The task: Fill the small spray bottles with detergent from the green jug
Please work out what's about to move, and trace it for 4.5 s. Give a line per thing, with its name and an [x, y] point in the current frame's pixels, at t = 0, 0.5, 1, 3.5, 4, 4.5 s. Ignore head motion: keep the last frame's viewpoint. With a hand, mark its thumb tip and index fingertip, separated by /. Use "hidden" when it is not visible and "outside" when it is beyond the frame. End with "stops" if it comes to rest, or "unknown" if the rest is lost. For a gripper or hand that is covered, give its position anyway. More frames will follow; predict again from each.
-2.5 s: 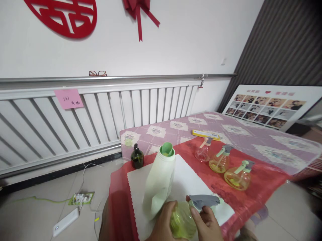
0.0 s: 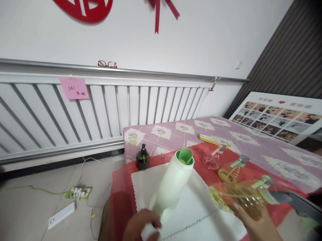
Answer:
yellow spray bottle: [239, 199] [189, 166] [157, 145] [167, 157] stops
yellow spray bottle: [256, 191] [256, 191] [256, 191] [220, 218] [207, 240] outside
grey and green spray head with tube: [265, 181] [265, 181] [265, 181] [238, 200] [227, 217] [223, 222]

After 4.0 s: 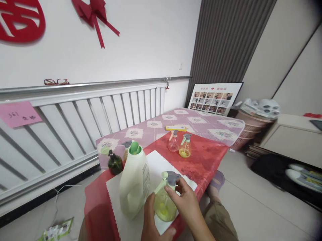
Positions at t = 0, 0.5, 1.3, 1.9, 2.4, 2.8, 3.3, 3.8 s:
yellow spray bottle: [166, 203] [163, 208] [165, 218] [166, 221] [166, 221] [167, 223] [164, 220] [162, 217]
grey and green spray head with tube: [171, 178] [167, 183] [166, 185] [168, 185] [170, 186] [171, 188] [170, 185] [167, 182]
left hand: [165, 230]/[153, 196] [166, 230]/[151, 193] outside/[163, 198] [172, 240]/[166, 199] outside/[165, 200] outside/[169, 204] outside/[162, 199] [165, 237]/[155, 197]
right hand: [166, 184]/[170, 184] [165, 190]/[170, 188] [167, 192]/[169, 185] [165, 195]/[167, 187] [160, 198]/[167, 192] [167, 197]/[161, 195] [165, 193]/[163, 182] [163, 194]/[161, 188]

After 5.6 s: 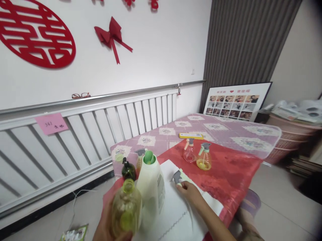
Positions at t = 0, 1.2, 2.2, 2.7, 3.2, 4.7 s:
yellow spray bottle: hidden [123, 168] [134, 156] [137, 155] [138, 154] [139, 153]
grey and green spray head with tube: [178, 177] [176, 185] stops
pale green detergent jug: [151, 191] [157, 185] [170, 188] [172, 188] stops
right hand: [177, 184]/[184, 190] [152, 208]/[153, 195] [166, 204]/[163, 195] stops

